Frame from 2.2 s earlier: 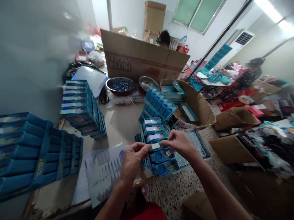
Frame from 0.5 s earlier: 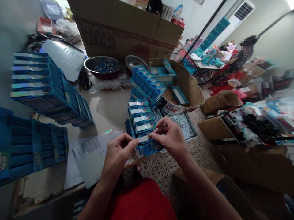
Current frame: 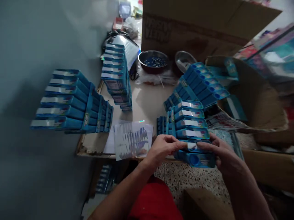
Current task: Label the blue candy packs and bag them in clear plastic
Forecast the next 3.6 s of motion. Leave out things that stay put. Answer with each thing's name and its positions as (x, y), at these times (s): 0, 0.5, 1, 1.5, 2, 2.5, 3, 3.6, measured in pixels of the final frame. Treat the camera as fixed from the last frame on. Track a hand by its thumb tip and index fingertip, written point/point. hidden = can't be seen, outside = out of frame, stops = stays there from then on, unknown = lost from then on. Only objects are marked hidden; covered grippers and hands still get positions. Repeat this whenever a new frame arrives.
holographic sticker sheet: (131, 141) (131, 140) (130, 142) (128, 142) (128, 142) (129, 143) (130, 142) (126, 137)
left hand: (188, 143)/(179, 147) (138, 126)/(136, 121) (137, 124)/(137, 125) (135, 124)/(136, 125) (135, 125)/(136, 125) (134, 125)/(135, 126) (135, 125)/(135, 126) (134, 129)/(137, 132)
right hand: (196, 140)/(198, 136) (155, 158)/(157, 160) (141, 128)/(139, 121) (140, 127)/(139, 123) (139, 127)/(139, 125) (138, 130)/(138, 125) (139, 130)/(138, 127) (145, 146)/(146, 149)

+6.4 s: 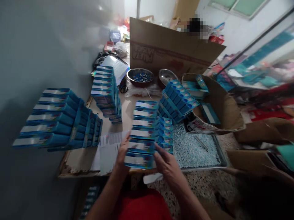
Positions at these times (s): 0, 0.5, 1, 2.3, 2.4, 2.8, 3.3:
bundle of six blue candy packs: (142, 134) (138, 120) (135, 110) stops
holographic sticker strip: (153, 178) (165, 162) (172, 146) (162, 118) (162, 118) (162, 119) (165, 121)
right hand: (155, 150)/(150, 142) (176, 153)/(167, 149) (177, 150)/(177, 142) (167, 118)/(173, 113) (167, 119)/(173, 113) (167, 119)/(174, 115) (166, 134)/(172, 127)

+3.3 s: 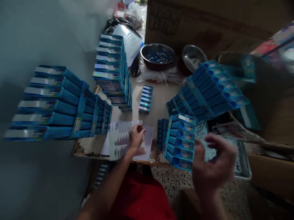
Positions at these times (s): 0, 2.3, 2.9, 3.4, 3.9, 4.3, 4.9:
holographic sticker sheet: (126, 140) (121, 157) (120, 163) (131, 150) (134, 138) stops
left hand: (144, 128)/(142, 125) (107, 166)/(106, 159) (104, 164)/(102, 164) (118, 144)/(118, 143) (116, 144)/(115, 138) (116, 144)/(115, 139) (117, 143)/(118, 137)
right hand: (189, 141)/(200, 134) (137, 158)/(137, 147) (137, 158)/(138, 159) (142, 136)/(142, 133) (115, 146)/(112, 143) (113, 155)/(113, 145) (118, 149)/(116, 143)

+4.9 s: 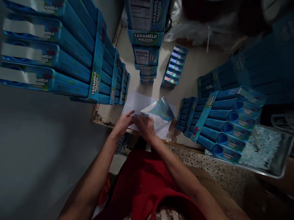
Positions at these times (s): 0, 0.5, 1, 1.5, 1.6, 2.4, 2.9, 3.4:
holographic sticker strip: hidden hidden hidden (160, 139) (167, 141) (251, 102) (236, 103) (244, 106)
left hand: (136, 117)/(135, 111) (136, 116)/(136, 112) (138, 114)/(139, 111) (146, 124)/(149, 125) (154, 134)/(158, 132) (252, 96)/(237, 99) (233, 100)/(222, 101) outside/(291, 124)
right hand: (136, 123)/(134, 116) (137, 122)/(135, 119) (139, 129)/(140, 130) (162, 146)/(161, 147) (170, 152)/(169, 152) (259, 105)/(254, 110) (246, 105)/(255, 110) outside

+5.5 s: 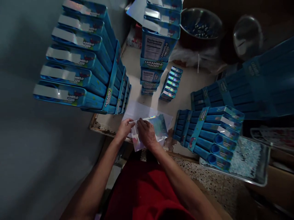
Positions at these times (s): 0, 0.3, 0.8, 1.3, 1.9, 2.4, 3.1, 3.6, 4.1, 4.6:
holographic sticker sheet: (150, 131) (148, 129) (151, 126) (151, 126) (151, 126) (151, 126) (151, 126) (151, 126) (151, 126) (149, 124)
holographic sticker strip: hidden hidden (162, 139) (222, 154) (215, 136) (224, 141) stops
holographic sticker strip: hidden hidden hidden hidden hidden (268, 174) (247, 177) (230, 154) (218, 152) (220, 151)
left hand: (137, 122)/(135, 122) (133, 122)/(132, 122) (154, 132)/(156, 130) (212, 147)/(208, 149) (212, 136)/(199, 134) (223, 156)/(224, 150) (228, 166)/(218, 166) (221, 146)/(207, 147) (212, 144)/(195, 142) (142, 120)/(140, 117)
right hand: (139, 129)/(137, 122) (141, 132)/(139, 130) (166, 148)/(165, 150) (240, 161)/(227, 160) (224, 139)/(241, 143) (275, 160)/(291, 168) (248, 171)/(256, 165) (230, 151)/(245, 148) (225, 149)/(226, 145) (174, 152)/(174, 155)

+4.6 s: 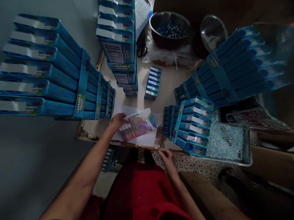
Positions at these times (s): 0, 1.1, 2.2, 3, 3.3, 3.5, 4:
holographic sticker strip: hidden (137, 129) (153, 144) (165, 152) (174, 158) (176, 158) (193, 149)
left hand: (130, 122)/(127, 119) (126, 121)/(127, 120) (153, 142)/(151, 144) (165, 151)/(162, 149) (158, 143)/(163, 147) (171, 156)/(167, 156) (190, 144)/(185, 146)
right hand: (161, 148)/(161, 150) (140, 133)/(140, 135) (152, 146)/(155, 140) (165, 155)/(166, 159) (180, 163)/(180, 166) (186, 162)/(183, 164) (201, 149)/(197, 154)

